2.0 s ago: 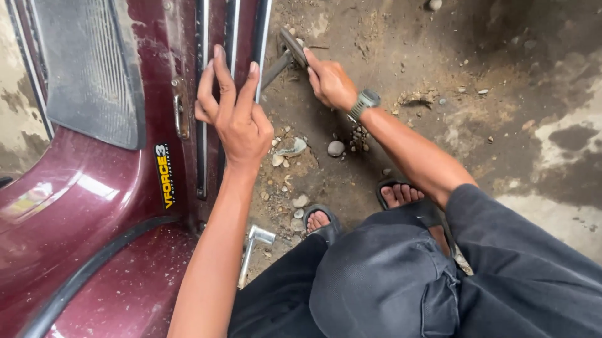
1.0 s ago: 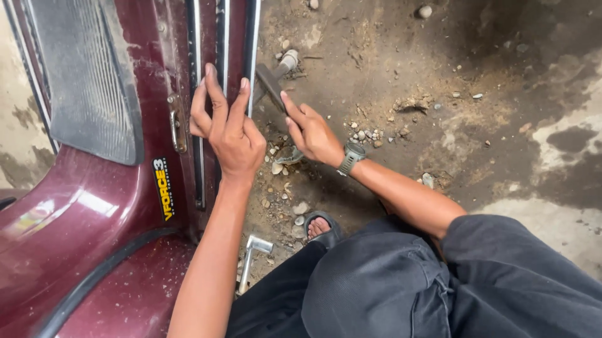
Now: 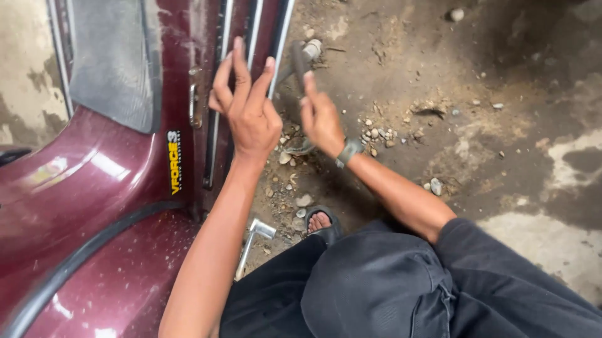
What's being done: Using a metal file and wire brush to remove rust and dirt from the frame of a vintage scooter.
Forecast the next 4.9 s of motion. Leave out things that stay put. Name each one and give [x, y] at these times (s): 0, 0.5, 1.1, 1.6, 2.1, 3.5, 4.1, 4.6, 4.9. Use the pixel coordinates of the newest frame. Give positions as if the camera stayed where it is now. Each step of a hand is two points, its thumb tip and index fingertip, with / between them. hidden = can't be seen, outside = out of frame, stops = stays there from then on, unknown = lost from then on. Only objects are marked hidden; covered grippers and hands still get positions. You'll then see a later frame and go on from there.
wire brush with flat dark handle: [301, 68] [304, 67] [288, 91] [298, 61] [304, 68] [378, 19] [444, 50] [453, 61] [453, 61]
left hand: [257, 92]/[277, 64] [257, 90]/[273, 61] [253, 92]/[276, 64] [253, 95]/[270, 69] [253, 91]/[275, 65] [254, 95]/[276, 63] [306, 70]/[330, 37] outside outside
right hand: [303, 109]/[307, 80] [300, 98]/[304, 70] [297, 106]/[300, 75] [292, 110]/[294, 80] [299, 103]/[301, 74] [375, 62]/[385, 25] [465, 61]/[467, 44] outside outside

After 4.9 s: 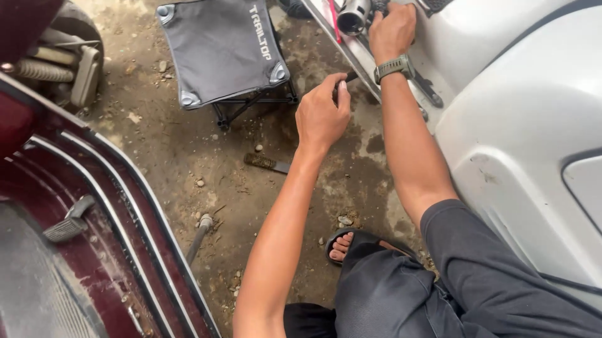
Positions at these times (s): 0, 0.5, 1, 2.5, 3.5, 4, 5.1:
small wad of steel wool: [380, 8] [252, 150] [199, 227] [186, 254] [180, 250] [183, 254] [191, 253]
left hand: [341, 87]/[345, 79] [191, 167]/[193, 164] [159, 230]/[141, 217] [152, 240]/[146, 221] [152, 243]/[144, 223] [155, 244]/[149, 221] [151, 242]/[151, 220]
right hand: [382, 10]/[389, 5] [261, 153]/[260, 149] [201, 230]/[191, 219] [201, 238]/[194, 241] [196, 250]/[180, 244] [192, 252]/[181, 246] [201, 237]/[198, 242]

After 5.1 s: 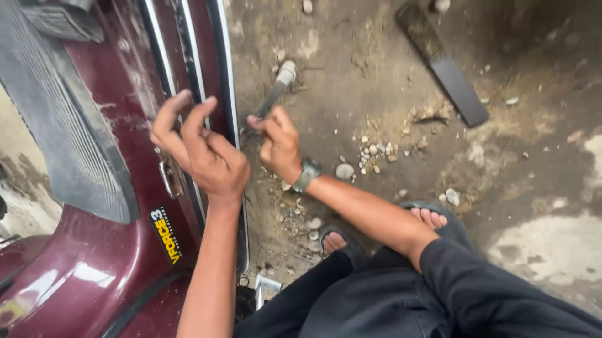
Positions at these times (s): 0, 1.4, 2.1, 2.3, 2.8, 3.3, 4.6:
wire brush with flat dark handle: [441, 64] [441, 64] [441, 64] [441, 64] [441, 64] [447, 65] [441, 41]
small wad of steel wool: [254, 127] [275, 109] [280, 99] [296, 94] [404, 106] hidden [470, 99]
left hand: [203, 127]/[210, 95] [208, 130]/[223, 98] [214, 131]/[223, 98] [203, 132]/[224, 101] [209, 129]/[228, 104] [225, 142]/[230, 109] [222, 133]/[226, 107]
right hand: [274, 112]/[268, 115] [276, 116]/[278, 111] [287, 101]/[291, 99] [304, 96]/[301, 94] [408, 108]/[407, 95] [466, 88]/[487, 70] [443, 95]/[467, 87]

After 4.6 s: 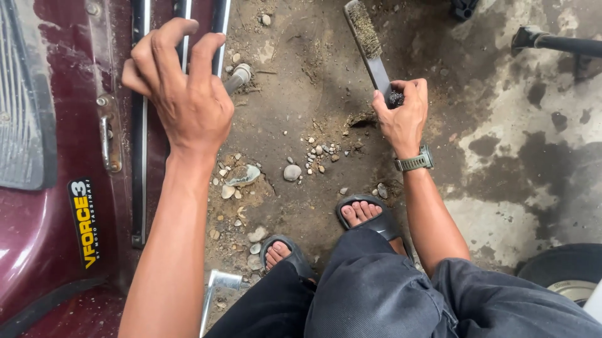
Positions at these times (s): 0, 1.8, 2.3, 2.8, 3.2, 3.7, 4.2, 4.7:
wire brush with flat dark handle: [373, 56] [356, 112] [350, 64] [342, 54] [343, 62] [345, 64] [340, 64] [337, 74]
small wad of steel wool: [396, 98] [374, 108] [376, 106] [371, 110] [370, 114] [372, 116] [368, 116] [363, 124]
right hand: [378, 93]/[393, 89] [356, 100]/[357, 98] [359, 99]/[360, 96] [354, 104]/[356, 99] [351, 107]/[355, 104] [353, 109]/[356, 105] [350, 109]/[354, 105] [346, 117]/[350, 112]

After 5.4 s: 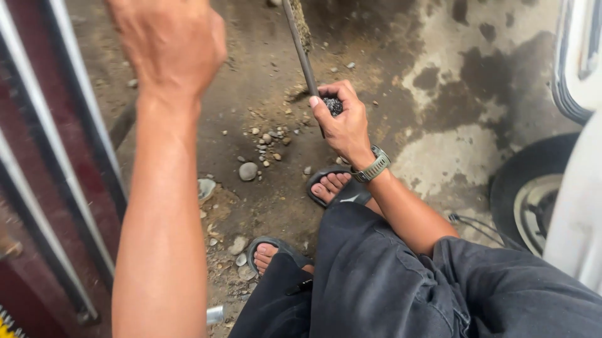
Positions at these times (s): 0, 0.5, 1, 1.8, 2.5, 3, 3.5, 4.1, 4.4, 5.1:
wire brush with flat dark handle: [303, 54] [319, 59] [326, 35] [328, 17] [333, 18] [347, 11] [343, 3] [395, 4] outside outside
small wad of steel wool: [332, 105] [342, 111] [351, 101] [356, 94] [354, 85] [366, 92] [362, 88] [409, 91] [438, 92] outside
small dark rod-like tool: hidden hidden [160, 3] [152, 13] hidden hidden hidden hidden hidden outside
right hand: [314, 101]/[318, 97] [328, 102]/[331, 96] [334, 92]/[338, 84] [336, 83]/[339, 75] [334, 77]/[336, 73] [347, 84]/[347, 83] [343, 79]/[343, 74] [387, 75]/[389, 65] [420, 73]/[420, 64] outside

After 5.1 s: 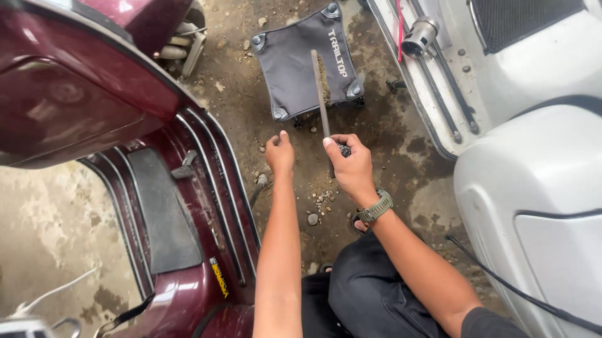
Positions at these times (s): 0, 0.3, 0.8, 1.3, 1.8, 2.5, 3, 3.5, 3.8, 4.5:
wire brush with flat dark handle: [323, 111] [328, 111] [326, 117] outside outside hidden hidden outside outside outside
small wad of steel wool: [344, 150] [353, 159] [368, 192] outside hidden hidden hidden outside outside outside
small dark rod-like tool: [276, 141] [278, 162] [265, 278] outside outside hidden hidden outside hidden hidden
left hand: [282, 133]/[276, 138] [286, 151]/[284, 155] [285, 192]/[285, 192] outside outside unknown
right hand: [325, 142]/[329, 142] [329, 150]/[333, 152] [327, 170]/[337, 177] outside outside unknown

